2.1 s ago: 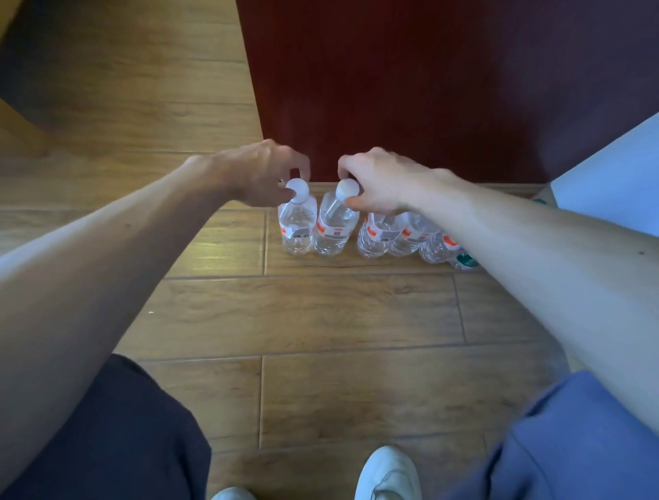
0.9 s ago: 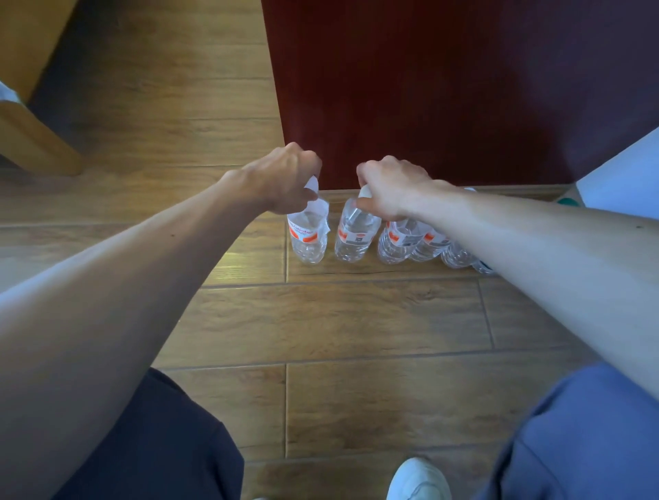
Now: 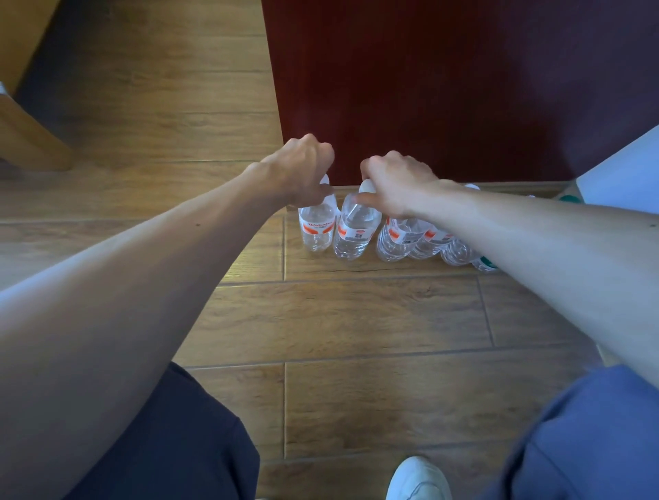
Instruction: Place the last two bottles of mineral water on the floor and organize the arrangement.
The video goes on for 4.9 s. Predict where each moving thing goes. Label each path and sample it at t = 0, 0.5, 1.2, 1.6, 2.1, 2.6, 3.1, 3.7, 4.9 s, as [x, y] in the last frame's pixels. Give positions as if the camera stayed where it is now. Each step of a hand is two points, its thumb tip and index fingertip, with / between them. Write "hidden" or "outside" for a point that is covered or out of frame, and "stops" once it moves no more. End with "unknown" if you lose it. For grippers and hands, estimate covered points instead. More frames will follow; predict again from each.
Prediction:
left hand: [333, 186]/[315, 167] [329, 183]/[310, 164] [320, 186]/[308, 174] [306, 203]/[318, 183] [298, 195]/[315, 189] [317, 190]/[320, 176] [289, 177]/[320, 186] [313, 182]/[314, 171] [311, 191]/[333, 189]
right hand: [354, 193]/[370, 184] [362, 197]/[358, 188] [372, 194]/[357, 187] [358, 192]/[358, 178] [363, 190]/[365, 183] [357, 191]/[363, 183] [357, 189]/[360, 180] stops

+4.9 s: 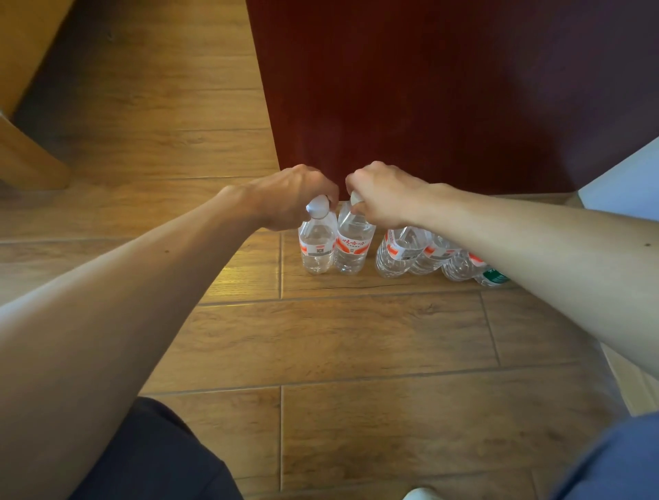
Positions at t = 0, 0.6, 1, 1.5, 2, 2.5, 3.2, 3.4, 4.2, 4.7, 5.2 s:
clear water bottle with red label: [317, 240] [306, 232] [299, 221] [294, 214] [296, 214] [294, 194] stops
clear water bottle with red label: [353, 239] [352, 237] [333, 222] [325, 211] [328, 210] [347, 196] stops
clear water bottle with red label: [401, 248] [401, 248] [401, 248] [401, 248] [401, 248] [401, 248] [401, 248] [401, 248] [397, 247] [388, 246] [366, 257]
clear water bottle with red label: [436, 252] [436, 252] [436, 252] [436, 252] [436, 252] [436, 252] [436, 252] [436, 252] [434, 242] [435, 238] [424, 244]
left hand: [307, 209]/[329, 207] [311, 208]/[306, 190] [304, 192]/[291, 177] [301, 179]/[287, 162] [298, 181]/[288, 165] [310, 184]/[301, 151] [400, 161]/[407, 119] [429, 200]/[451, 176] [415, 214]/[436, 205] [419, 221]/[410, 205] [398, 231]/[383, 216]
right hand: [357, 203]/[358, 199] [361, 202]/[359, 199] [340, 186]/[340, 181] [332, 176]/[334, 173] [328, 173]/[327, 168] [342, 179]/[331, 148] [513, 191]/[504, 175] [510, 207]/[497, 187] [451, 221]/[465, 205] [451, 222]/[463, 207] [450, 229]/[439, 216]

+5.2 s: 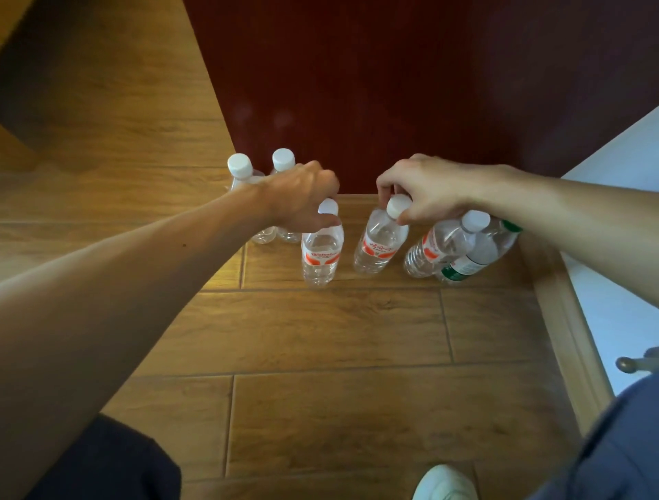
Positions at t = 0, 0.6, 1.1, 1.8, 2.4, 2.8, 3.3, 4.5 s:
clear water bottle with red label: [322, 248] [327, 248] [332, 233] [329, 232] [332, 235] [336, 239] [336, 241] [334, 226]
left hand: [343, 222]/[327, 206] [345, 217]/[329, 208] [349, 200]/[328, 189] [314, 194]/[340, 201] [336, 204]/[342, 190] [347, 211]/[343, 193] [344, 223]/[356, 201] [340, 193]/[343, 174]
right hand: [395, 222]/[384, 209] [387, 227]/[375, 215] [391, 225]/[377, 214] [392, 221]/[377, 208] [395, 216]/[383, 208] [392, 216]/[380, 207] [389, 218]/[368, 203] [387, 209]/[374, 202]

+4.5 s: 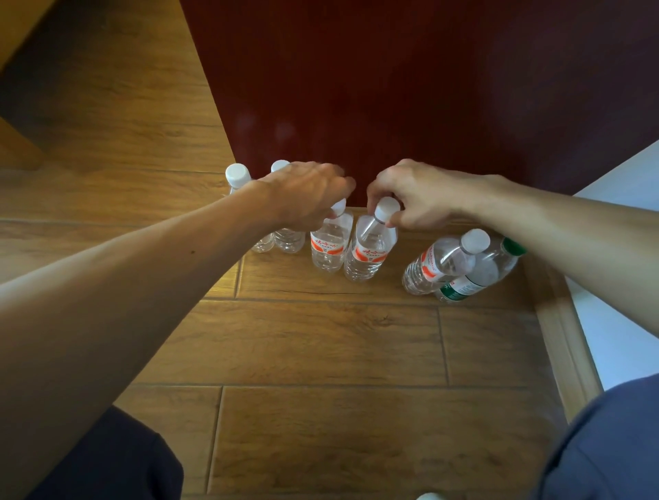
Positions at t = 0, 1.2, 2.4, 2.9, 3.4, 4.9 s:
clear water bottle with red label: [331, 239] [328, 215] [336, 189] stops
clear water bottle with red label: [371, 243] [362, 217] [378, 219] stops
clear water bottle with red label: [441, 263] [441, 263] [441, 263] [441, 263] [458, 262] [433, 240]
water bottle with green cap and label: [480, 273] [480, 273] [480, 273] [480, 273] [493, 268] [480, 254]
left hand: [337, 207]/[341, 188] [334, 185]/[332, 168] [481, 226]/[480, 193] [484, 259]/[487, 220] [506, 241]/[489, 207] [467, 214]/[468, 198]
right hand: [384, 226]/[371, 218] [386, 192]/[359, 172] [506, 222]/[500, 203] [545, 248]/[540, 226] [520, 253]/[529, 238] [506, 229]/[511, 224]

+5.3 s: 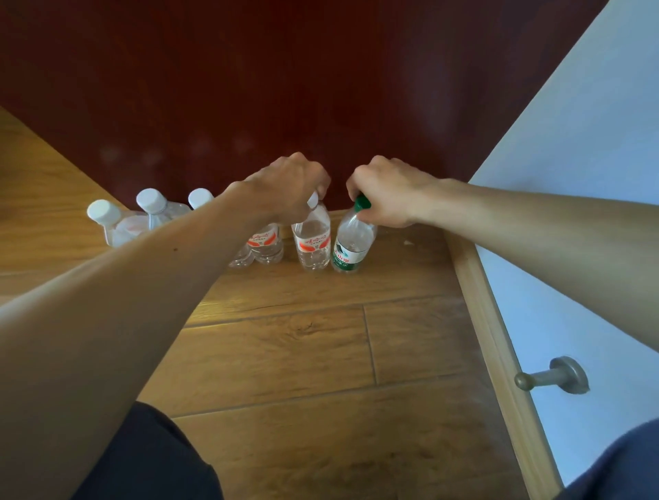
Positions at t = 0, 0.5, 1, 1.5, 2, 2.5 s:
clear water bottle with red label: [312, 236] [302, 229] [305, 225] [295, 227] stops
water bottle with green cap and label: [353, 238] [340, 227] [338, 227] [329, 223] stops
left hand: [304, 202]/[322, 196] [286, 199]/[313, 189] [289, 198]/[312, 182] [302, 206]/[303, 190] [282, 199]/[298, 181] [302, 205]/[303, 175]
right hand: [367, 207]/[356, 201] [353, 198]/[333, 183] [354, 196]/[332, 187] [347, 191]/[321, 180] [338, 190]/[318, 179] [332, 195]/[314, 183]

